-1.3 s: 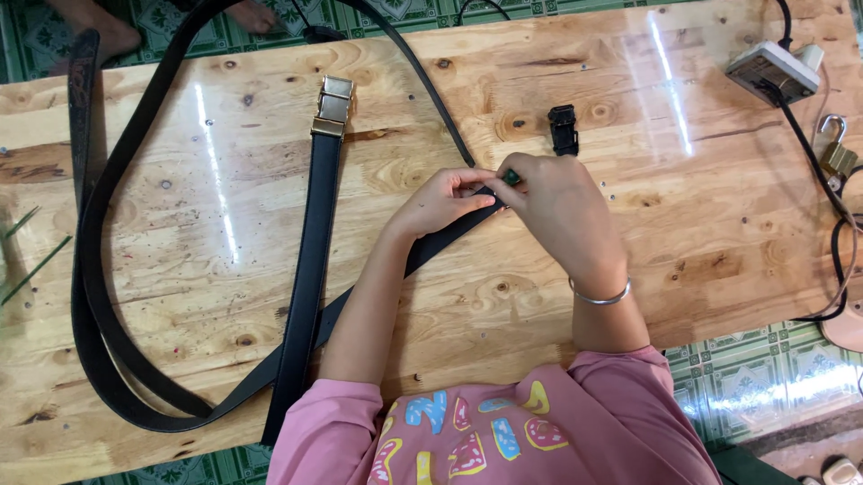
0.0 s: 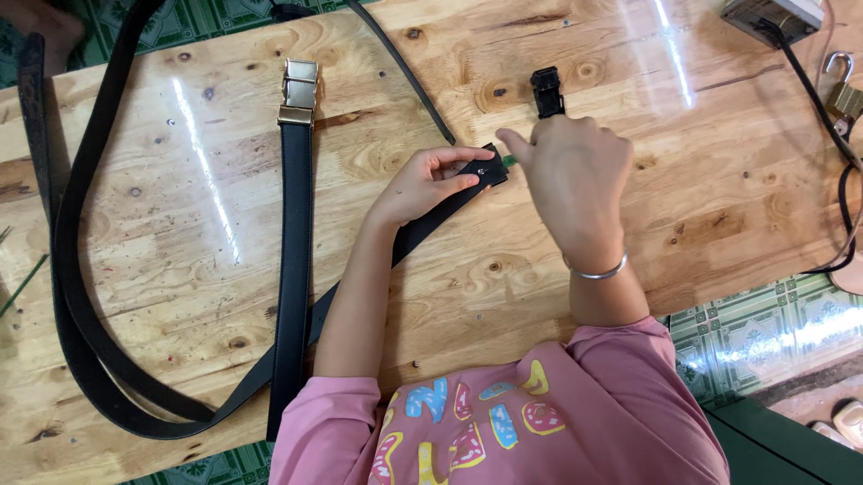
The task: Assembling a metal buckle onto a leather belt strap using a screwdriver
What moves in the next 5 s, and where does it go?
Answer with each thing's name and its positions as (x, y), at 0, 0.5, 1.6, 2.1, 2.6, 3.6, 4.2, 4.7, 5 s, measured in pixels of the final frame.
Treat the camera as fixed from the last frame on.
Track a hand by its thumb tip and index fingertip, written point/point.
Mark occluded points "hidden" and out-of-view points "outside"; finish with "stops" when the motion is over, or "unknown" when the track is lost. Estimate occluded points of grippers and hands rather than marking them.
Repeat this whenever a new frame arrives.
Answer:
green-handled screwdriver: (510, 160) (636, 123) (727, 165) (740, 165) (733, 168) (726, 169) (733, 169) (735, 168) (746, 168)
black leather belt with pin buckle: (456, 199) (460, 193) (481, 181) (490, 150) (496, 146) (500, 147) (503, 148) stops
left hand: (484, 180)/(496, 151) (478, 175)/(491, 138) (521, 156)/(538, 114) (504, 147)/(486, 143) (498, 150)/(496, 153) (500, 142)/(498, 142) (503, 142)/(502, 144) (515, 163)/(511, 133) (522, 156)/(518, 133)
right hand: (506, 132)/(537, 166) (608, 106)/(639, 117) (719, 151)/(740, 164) (735, 149)/(760, 162) (727, 154)/(751, 164) (724, 156)/(745, 162) (730, 154)/(752, 164) (739, 153)/(758, 164) (748, 151)/(770, 162)

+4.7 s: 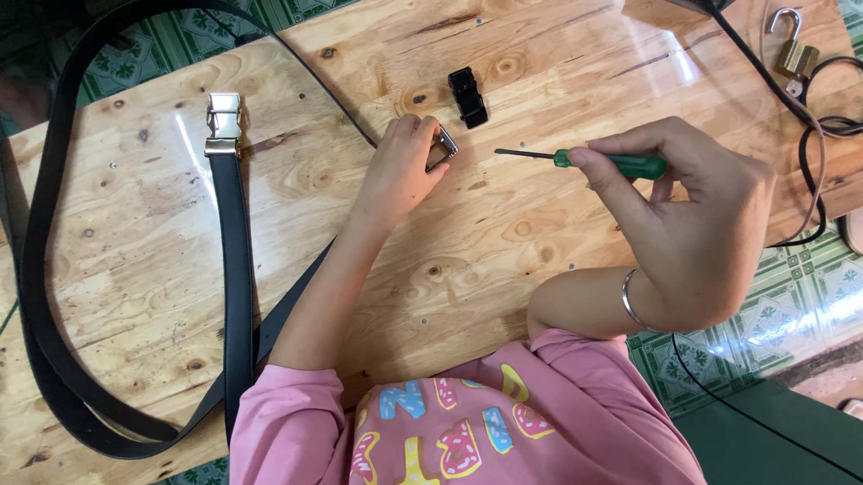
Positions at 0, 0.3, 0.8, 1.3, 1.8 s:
green-handled screwdriver: (580, 159) (590, 159) (581, 159) (606, 137) (492, 79)
black leather belt with pin buckle: (434, 154) (437, 152) (435, 151) (431, 147) (397, 184)
left hand: (446, 166)/(435, 137) (450, 158)/(441, 137) (453, 156)/(445, 139) (454, 148)/(438, 109) (368, 108)/(349, 139)
right hand: (580, 144)/(600, 153) (589, 141)/(610, 150) (580, 142)/(603, 150) (586, 126)/(612, 121) (448, 97)/(494, 72)

